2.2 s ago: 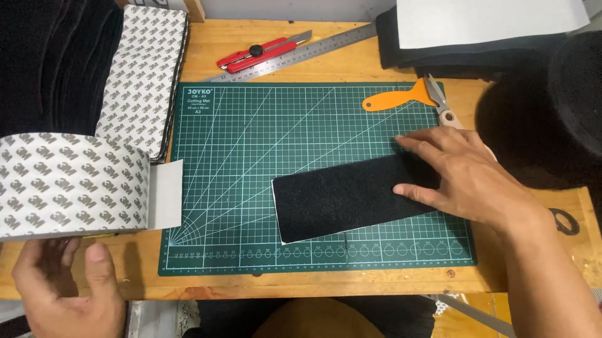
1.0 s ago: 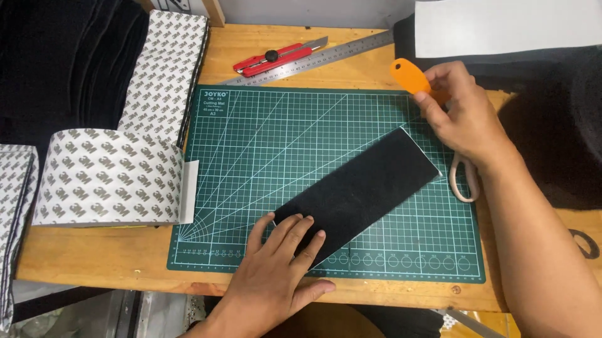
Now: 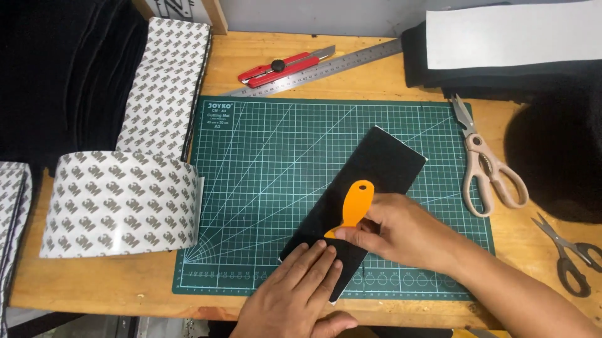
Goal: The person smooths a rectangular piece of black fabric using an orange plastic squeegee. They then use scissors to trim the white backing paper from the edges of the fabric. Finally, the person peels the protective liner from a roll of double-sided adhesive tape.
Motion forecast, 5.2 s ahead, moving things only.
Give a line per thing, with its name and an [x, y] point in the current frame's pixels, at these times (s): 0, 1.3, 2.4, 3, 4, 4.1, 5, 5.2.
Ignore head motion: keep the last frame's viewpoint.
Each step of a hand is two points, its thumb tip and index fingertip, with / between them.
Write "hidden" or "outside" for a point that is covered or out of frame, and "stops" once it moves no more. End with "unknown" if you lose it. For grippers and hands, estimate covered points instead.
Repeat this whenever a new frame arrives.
black fabric strip with white 3M backing: [352, 212] [350, 212] [344, 208] [348, 210] [347, 219] [344, 225] [357, 213] [356, 217]
orange plastic squeegee: [352, 212] [414, 117] [391, 164] [391, 127] [484, 109] [484, 112] [520, 128] [452, 142]
left hand: [360, 324]/[337, 264] [358, 324]/[339, 261] [356, 319]/[340, 260] [358, 324]/[340, 260] [347, 330]/[338, 271] [346, 330]/[337, 280] [311, 286]/[293, 239] [330, 307]/[309, 270]
right hand: [339, 240]/[344, 235] [381, 135]/[400, 160] [372, 183]/[368, 184] [365, 144]/[395, 171] [439, 117]/[437, 129] [438, 118]/[437, 132] [461, 120]/[456, 117] [407, 160]/[402, 156]

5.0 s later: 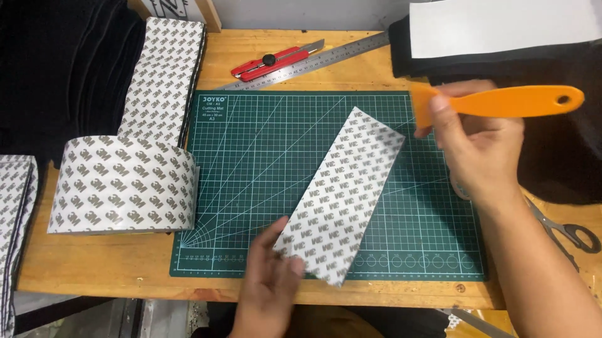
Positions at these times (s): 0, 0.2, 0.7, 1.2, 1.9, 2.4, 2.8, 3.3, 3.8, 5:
black fabric strip with white 3M backing: [344, 195] [341, 197] [347, 196] [345, 196] [335, 176] [334, 178] [321, 181] [322, 183] [328, 188] [320, 182]
orange plastic squeegee: [489, 103] [430, 122] [330, 193] [396, 98] [367, 166] [408, 93] [424, 95] [361, 184] [408, 138] [399, 135]
left hand: [300, 264]/[284, 222] [318, 283]/[296, 246] [349, 313]/[326, 259] [347, 307]/[327, 260] [352, 307]/[323, 243] [350, 311]/[325, 247] [352, 332]/[334, 253] [353, 293]/[325, 235] [375, 313]/[347, 240] [309, 263]/[322, 232]
right hand: [436, 100]/[433, 97] [389, 142]/[385, 139] [313, 217]/[322, 221] [366, 116]/[376, 127] [356, 193]/[357, 194] [384, 109]/[388, 114] [394, 106]/[396, 101] [345, 203]/[341, 202] [373, 150]/[377, 151] [373, 147]/[369, 144]

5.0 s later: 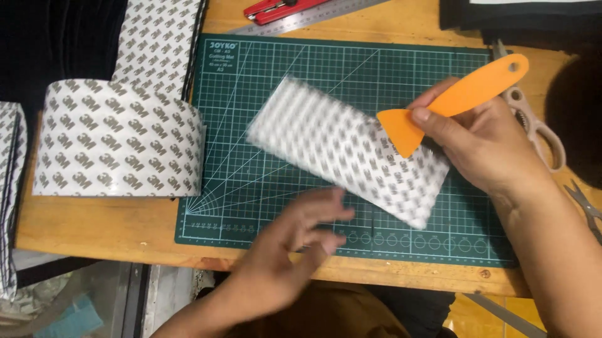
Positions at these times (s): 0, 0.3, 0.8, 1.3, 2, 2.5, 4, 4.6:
black fabric strip with white 3M backing: [350, 153] [351, 162] [360, 176] [363, 172] [358, 171] [360, 167] [380, 161] [404, 134]
orange plastic squeegee: [450, 101] [472, 98] [417, 141] [465, 77] [482, 78] [520, 55] [491, 61] [491, 61]
left hand: [333, 244]/[348, 210] [342, 222]/[323, 166] [381, 265]/[352, 206] [374, 272]/[352, 205] [375, 276]/[352, 201] [374, 274]/[349, 199] [366, 264]/[348, 198] [310, 226]/[317, 181]
right hand: [414, 114]/[409, 111] [413, 113]/[411, 114] [381, 171]/[371, 163] [428, 104]/[438, 130] [435, 120]/[426, 123] [460, 82]/[460, 100] [456, 101]/[448, 98] [508, 59]/[475, 61]

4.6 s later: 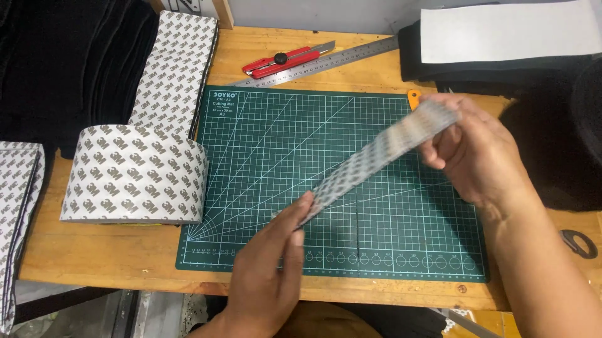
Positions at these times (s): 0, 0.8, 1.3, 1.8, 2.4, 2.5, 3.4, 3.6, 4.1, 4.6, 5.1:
black fabric strip with white 3M backing: [373, 161] [346, 176] [346, 193] [354, 192] [330, 212] [328, 214] [329, 220] [328, 219] [324, 219] [320, 212] [312, 208]
beige-handled scissors: [467, 142] [467, 142] [467, 142] [467, 142] [467, 142] [467, 142] [464, 134] [462, 137] [454, 126] [430, 108] [398, 127]
left hand: [299, 239]/[304, 201] [310, 220]/[314, 199] [320, 177]/[311, 152] [341, 138]/[344, 134] [334, 140]/[331, 150] [333, 140]/[334, 132] [341, 147]/[348, 136] [340, 146]/[347, 137] [336, 143]/[345, 133] [329, 138]/[343, 124] [323, 135]/[337, 119]
right hand: [446, 105]/[424, 106] [380, 164]/[375, 147] [368, 181]/[350, 155] [382, 143]/[376, 133] [421, 112]/[399, 117] [444, 105]/[438, 110] [451, 130]/[472, 138] [454, 142]/[469, 139] [443, 132]/[441, 106] [417, 134]/[399, 113] [439, 167]/[401, 119]

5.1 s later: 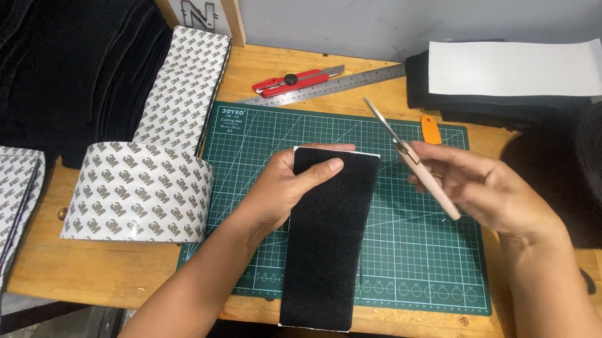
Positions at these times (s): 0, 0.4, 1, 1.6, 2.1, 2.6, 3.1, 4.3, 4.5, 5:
beige-handled scissors: [412, 160] [418, 181] [411, 186] [394, 173] [380, 183] [381, 181] [439, 133] [426, 139] stops
left hand: [340, 165]/[352, 149] [338, 163]/[352, 149] [341, 165]/[354, 153] [335, 158]/[345, 150] [353, 181]/[358, 183] [348, 180]/[350, 180] [395, 291]/[391, 290] outside outside outside
right hand: [450, 201]/[413, 150] [441, 228]/[404, 178] [437, 232]/[397, 184] [392, 228]/[397, 158] [387, 218]/[389, 163] [392, 203]/[391, 156] [425, 180]/[456, 119] [416, 183]/[438, 126] stops

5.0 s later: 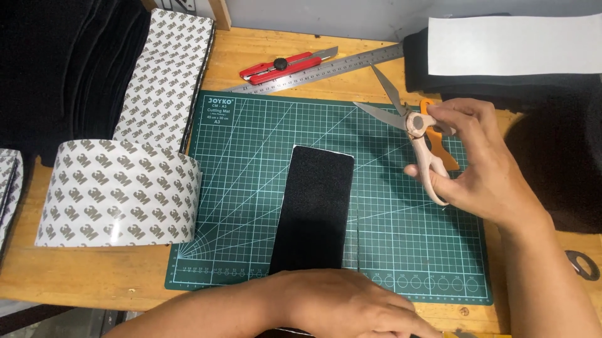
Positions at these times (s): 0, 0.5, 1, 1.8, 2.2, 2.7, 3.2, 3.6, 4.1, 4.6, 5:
black fabric strip with white 3M backing: [310, 238] [310, 238] [310, 238] [309, 248] [310, 248] [321, 231] [317, 223] stops
beige-handled scissors: [420, 126] [412, 130] [412, 133] [405, 150] [380, 181] [393, 160] [426, 157] [414, 169] [408, 170] [405, 168] [404, 166]
left hand: outside [408, 316]/[418, 308] [363, 220]/[399, 193] [347, 179]/[355, 134] [350, 174]/[357, 126] [333, 154]/[297, 121] [329, 159]/[335, 155] stops
right hand: [410, 174]/[433, 112] [406, 179]/[422, 117] [405, 181]/[418, 122] [406, 190]/[396, 149] [398, 227]/[370, 187] [405, 208]/[376, 166] [439, 206]/[411, 164] [429, 215]/[396, 174] [421, 213]/[394, 173] stops

